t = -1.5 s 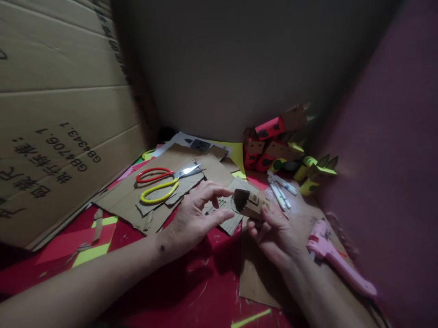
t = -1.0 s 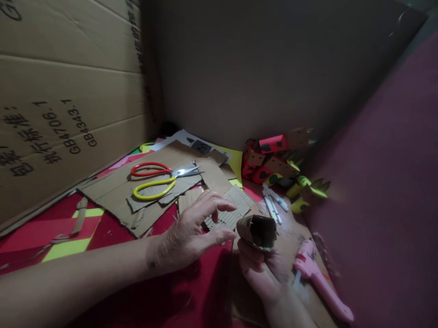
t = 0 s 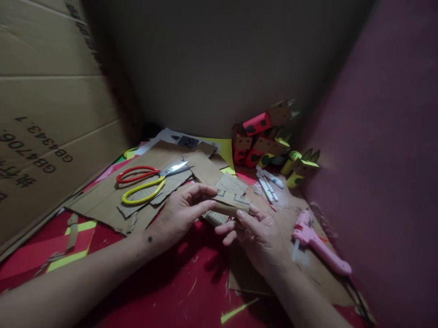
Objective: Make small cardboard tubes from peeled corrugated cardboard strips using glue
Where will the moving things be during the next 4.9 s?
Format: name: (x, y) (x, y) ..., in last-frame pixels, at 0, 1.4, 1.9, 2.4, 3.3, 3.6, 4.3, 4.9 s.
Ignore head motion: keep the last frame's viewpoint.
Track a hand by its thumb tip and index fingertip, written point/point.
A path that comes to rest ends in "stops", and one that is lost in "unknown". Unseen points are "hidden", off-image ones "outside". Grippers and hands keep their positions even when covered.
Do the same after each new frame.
small cardboard tube with black print: (231, 204) (220, 223) (220, 224) (219, 223) (223, 204) (230, 212) (228, 205) (224, 201)
left hand: (216, 201)/(216, 195) (214, 224)/(224, 197) (215, 221)/(221, 196) (215, 221)/(220, 198) (210, 195)/(209, 179) (218, 205)/(217, 188) (224, 213)/(222, 186) (220, 210)/(217, 185)
right hand: (236, 211)/(230, 204) (224, 223)/(219, 222) (223, 226)/(219, 231) (219, 229)/(218, 229) (246, 208)/(243, 213) (224, 214)/(227, 196) (226, 216)/(225, 202) (226, 210)/(222, 199)

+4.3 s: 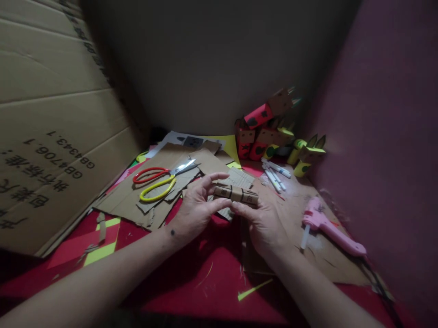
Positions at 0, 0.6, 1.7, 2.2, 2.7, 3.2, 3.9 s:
small cardboard tube with black print: (235, 194) (232, 191) (235, 193) (232, 196) (235, 197) (236, 192) (230, 187)
left hand: (232, 201)/(229, 178) (228, 199)/(224, 176) (232, 198)/(231, 188) (230, 196)/(230, 188) (228, 194)/(227, 184) (230, 203)/(227, 177) (224, 193)/(218, 168)
right hand: (234, 203)/(232, 191) (234, 198)/(230, 189) (235, 198)/(231, 194) (240, 194)/(231, 194) (239, 196)/(232, 191) (234, 203)/(231, 192) (236, 198)/(232, 193)

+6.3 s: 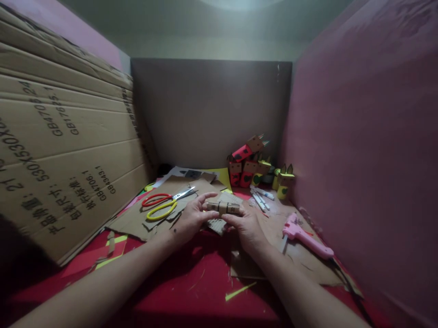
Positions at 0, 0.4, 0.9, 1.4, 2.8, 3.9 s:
small cardboard tube with black print: (223, 209) (222, 208) (215, 199) (218, 203) (213, 216) (213, 246)
left hand: (220, 214)/(217, 195) (219, 215)/(217, 197) (213, 209)/(213, 194) (213, 206)/(211, 193) (218, 219)/(223, 207) (209, 228)/(216, 235)
right hand: (223, 216)/(220, 207) (221, 215)/(221, 207) (215, 208)/(209, 201) (221, 206)/(219, 203) (202, 235)/(203, 223) (202, 264)/(197, 251)

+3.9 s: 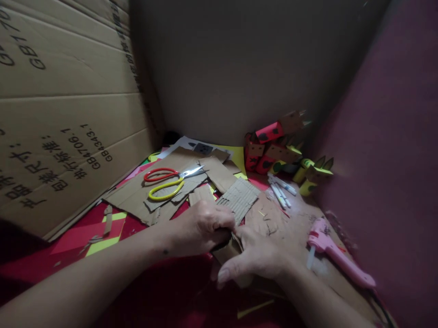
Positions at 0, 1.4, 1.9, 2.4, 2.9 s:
small cardboard tube with black print: (231, 256) (232, 277) (230, 240) stops
left hand: (226, 229)/(235, 241) (237, 244)/(241, 265) (227, 217)/(232, 219) (228, 220)/(237, 222) (228, 221)/(233, 215)
right hand: (219, 287)/(209, 253) (227, 298)/(213, 278) (242, 248)/(220, 230) (235, 239)/(217, 225) (234, 223)/(227, 227)

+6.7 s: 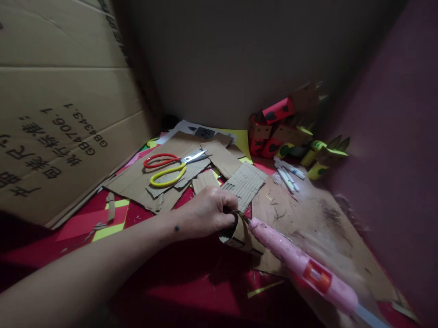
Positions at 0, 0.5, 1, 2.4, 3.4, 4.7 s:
small cardboard tube with black print: (241, 234) (242, 234) (242, 231) (250, 227) (269, 248) (276, 256)
pink hot glue gun: hidden (312, 272) (317, 271) (337, 231) (350, 236) (350, 236)
left hand: (226, 217)/(228, 224) (229, 218)/(229, 225) (229, 215)/(230, 223) (238, 210)/(253, 212) (248, 221)/(260, 223) (250, 227)/(252, 228)

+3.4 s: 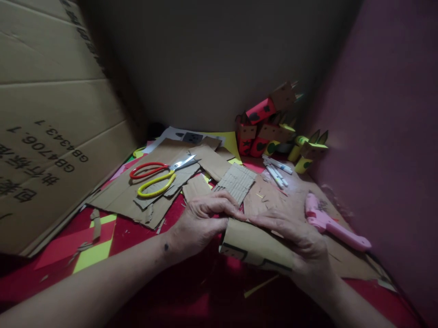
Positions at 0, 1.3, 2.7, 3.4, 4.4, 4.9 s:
small cardboard tube with black print: (257, 246) (265, 252) (257, 245) (259, 247) (266, 244) (265, 246)
left hand: (238, 222)/(248, 223) (240, 227)/(241, 229) (240, 225)/(249, 224) (242, 227)/(251, 227) (234, 218)/(242, 216) (241, 219)/(244, 224)
right hand: (257, 247)/(250, 221) (262, 253)/(260, 234) (263, 241)/(269, 235) (262, 249)/(263, 234) (265, 245)/(271, 227) (261, 253)/(268, 227)

